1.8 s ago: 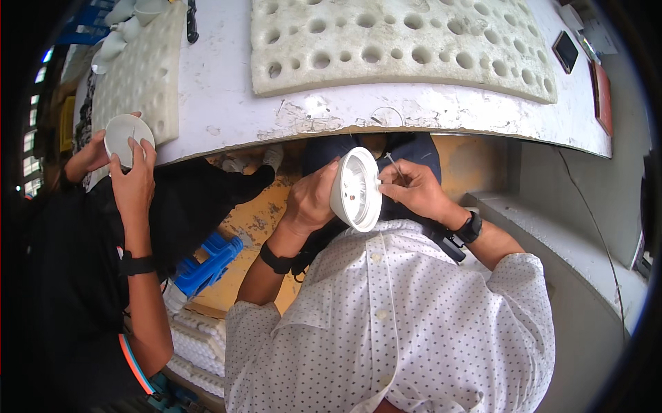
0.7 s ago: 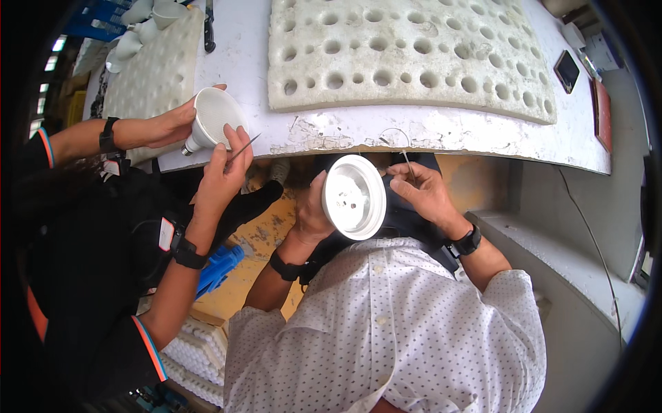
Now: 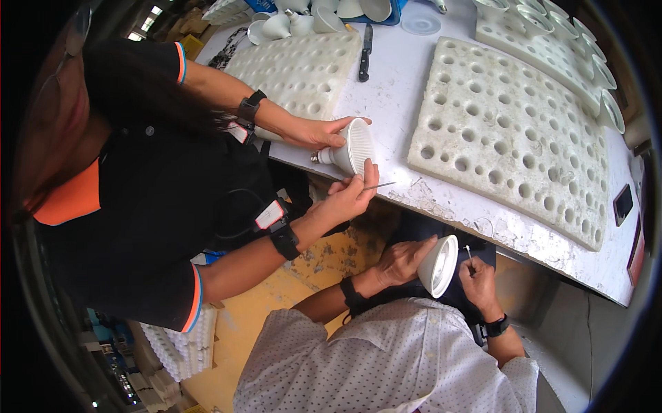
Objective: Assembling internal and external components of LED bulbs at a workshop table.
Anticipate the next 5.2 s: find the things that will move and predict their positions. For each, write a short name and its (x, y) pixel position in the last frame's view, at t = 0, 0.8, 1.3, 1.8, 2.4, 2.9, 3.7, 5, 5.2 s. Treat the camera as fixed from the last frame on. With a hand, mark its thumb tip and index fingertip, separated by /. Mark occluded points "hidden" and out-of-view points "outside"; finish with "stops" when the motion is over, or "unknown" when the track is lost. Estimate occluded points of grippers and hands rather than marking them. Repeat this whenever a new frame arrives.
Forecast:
open white bulb housing: (439, 266) (447, 274) (446, 271) (452, 285) (457, 288) (442, 272) (424, 276) (456, 107) (471, 95)
white LED bulb with lens cover: (350, 149) (350, 149) (350, 149) (350, 149) (350, 149) (350, 149) (350, 149) (527, 106) (544, 130)
thin metal scraping tool: (470, 257) (484, 251) (499, 265) (483, 261) (510, 264) (488, 273) hidden hidden hidden
left hand: (430, 258)/(435, 240) (443, 274)/(447, 242) (440, 274)/(444, 240) (442, 301)/(459, 252) (445, 313)/(470, 256) (439, 292)/(449, 239) (421, 304)/(425, 246) (438, 101)/(441, 90) (469, 79)/(464, 73)
right hand: (462, 264)/(465, 270) (470, 258)/(471, 269) (489, 271)/(494, 275) (471, 268)/(468, 271) (495, 262)/(491, 271) (490, 275)/(492, 256) (407, 129)/(416, 91) (501, 146)/(579, 101) (513, 159)/(590, 142)

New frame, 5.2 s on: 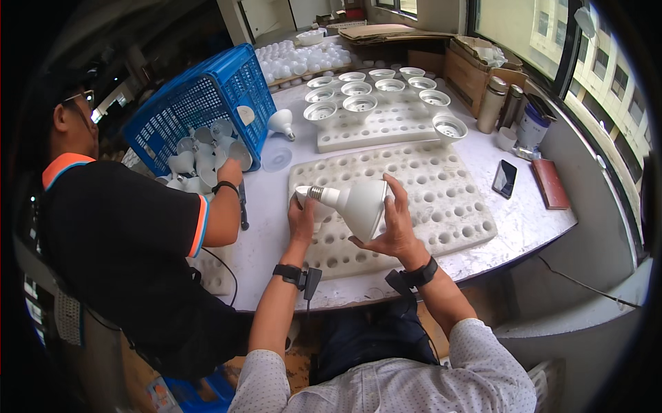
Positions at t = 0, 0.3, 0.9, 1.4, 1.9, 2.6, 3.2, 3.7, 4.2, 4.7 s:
open white bulb housing: (313, 206) (335, 197) stops
white LED bulb with lens cover: (359, 206) (374, 215) (346, 241) (327, 240) (307, 234) (278, 232) (233, 243) (234, 255) (263, 255) (264, 263)
thin metal scraping tool: hidden hidden (411, 222) (401, 218) (401, 218) (397, 214) (399, 219) (405, 230) stops
left hand: (310, 194)/(308, 189) (303, 186)/(291, 177) (331, 242)/(332, 227) (307, 243)/(308, 229) (310, 253)/(296, 240) (279, 246)/(267, 239) (231, 254)/(220, 247) (242, 264)/(225, 259) (271, 267)/(257, 260) (284, 275)/(270, 265)
right hand: (355, 237)/(386, 194) (370, 236)/(392, 209) (391, 250)/(399, 219) (409, 224)/(403, 209) (408, 227)/(405, 208) (403, 231)/(399, 213) (401, 233)/(396, 216) (367, 242)/(364, 239) (296, 255)/(283, 247) (291, 265)/(270, 224)

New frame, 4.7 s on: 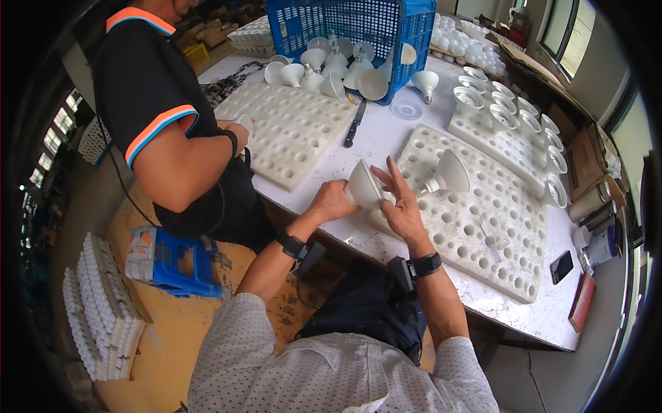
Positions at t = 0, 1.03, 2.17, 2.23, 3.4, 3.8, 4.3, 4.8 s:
white LED bulb with lens cover: (363, 186) (363, 192) (352, 182) (350, 181) (339, 184) (356, 202) (360, 202) (353, 183)
left hand: (362, 208)/(354, 191) (357, 219)/(358, 212) (338, 186)/(345, 195) (335, 184)/(344, 194) (318, 180)/(340, 201) (344, 215)/(343, 217) (349, 221)/(347, 218) (353, 198)/(359, 212)
right hand: (386, 204)/(392, 156) (361, 217)/(376, 167) (359, 203)/(373, 178) (358, 203)/(372, 179) (353, 201)/(368, 167) (351, 204)/(356, 169) (370, 207)/(363, 171) (362, 203)/(368, 175)

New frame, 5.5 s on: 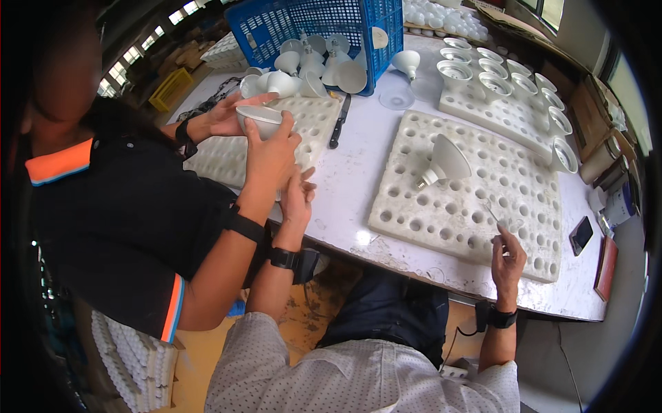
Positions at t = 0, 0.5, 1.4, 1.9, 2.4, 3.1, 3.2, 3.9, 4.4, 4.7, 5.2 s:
open white bulb housing: (448, 161) (448, 162) (444, 208) (426, 219) (406, 214) (436, 260) (439, 260) (442, 263) (440, 267) (438, 265) (425, 257)
thin metal scraping tool: (500, 222) (497, 212) (470, 246) (456, 252) (468, 237) (466, 238) (470, 237) (476, 242) (469, 241) stops
left hand: (301, 170)/(305, 166) (444, 199)/(424, 159) (453, 240)/(452, 215) (437, 244)/(434, 216) (417, 241)/(415, 221) (422, 258)/(422, 246) (418, 258)/(419, 246) (427, 270)/(432, 227) (426, 265)/(430, 248) (417, 269)/(417, 257) (398, 258)/(395, 234)
right hand: (495, 240)/(498, 226) (497, 218)/(498, 212) (464, 244)/(463, 243) (444, 253)/(443, 253) (467, 251)/(465, 245) (451, 254)/(445, 240) (456, 254)/(450, 240) (462, 253)/(456, 241) (457, 256)/(451, 243) (457, 255)/(451, 242) (445, 253)/(443, 238)

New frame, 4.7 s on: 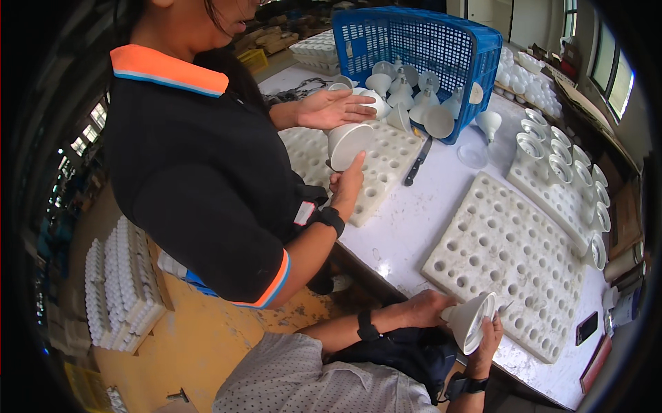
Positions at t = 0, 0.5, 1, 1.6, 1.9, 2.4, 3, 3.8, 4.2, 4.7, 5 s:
open white bulb housing: (472, 322) (458, 313) (432, 319) (429, 347) (416, 355) (401, 362) (396, 364) (398, 365) (405, 356) (393, 343) (393, 342)
thin metal scraping tool: (505, 309) (500, 307) (498, 317) (465, 329) (454, 335) (447, 342) (438, 343) (447, 344) (453, 343) (511, 321) (493, 343)
left hand: (450, 321)/(454, 310) (437, 306)/(442, 284) (433, 324)/(439, 302) (430, 345)/(441, 327) (413, 354)/(427, 335) (401, 358)/(409, 351) (391, 373)/(403, 360) (390, 375)/(407, 361) (405, 362)/(414, 346) (394, 318)/(413, 324) (399, 316)/(415, 324)
right hand: (487, 318)/(485, 305) (478, 313)/(481, 299) (486, 336)/(501, 311) (467, 345)/(469, 330) (459, 350)/(458, 335) (452, 355)/(452, 340) (446, 359)/(444, 341) (447, 353)/(450, 344) (434, 347)/(433, 346) (505, 337)/(510, 327) (491, 362)/(496, 342)

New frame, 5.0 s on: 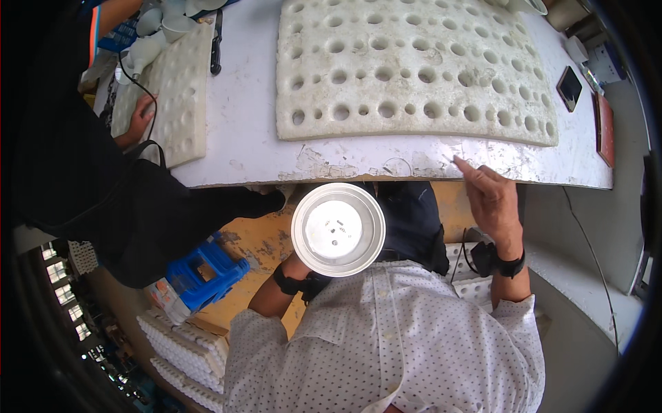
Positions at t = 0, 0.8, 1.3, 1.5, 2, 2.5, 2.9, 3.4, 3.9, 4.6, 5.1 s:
open white bulb housing: (338, 229) (355, 235) (368, 249) (367, 251) (368, 255) stops
thin metal scraping tool: (455, 161) (386, 209) (381, 216) (380, 217) (390, 227) (388, 225) (386, 222) (394, 231) (388, 223) (396, 229) (396, 230)
left hand: (321, 200)/(348, 191) (358, 233)/(348, 201) (367, 252)/(358, 221) (366, 264)/(356, 224) (368, 262)/(359, 225) (369, 265)/(366, 229) (367, 272)/(365, 233) (368, 273)/(367, 232) stops
right hand: (471, 184)/(457, 159) (413, 226)/(392, 207) (400, 230)/(384, 214) (398, 229)/(383, 215) (409, 240)/(395, 225) (406, 237)/(392, 223) (403, 234)/(390, 218) (413, 244)/(398, 228) (407, 236)/(392, 222) (413, 239)/(399, 226) (413, 238)/(399, 228)

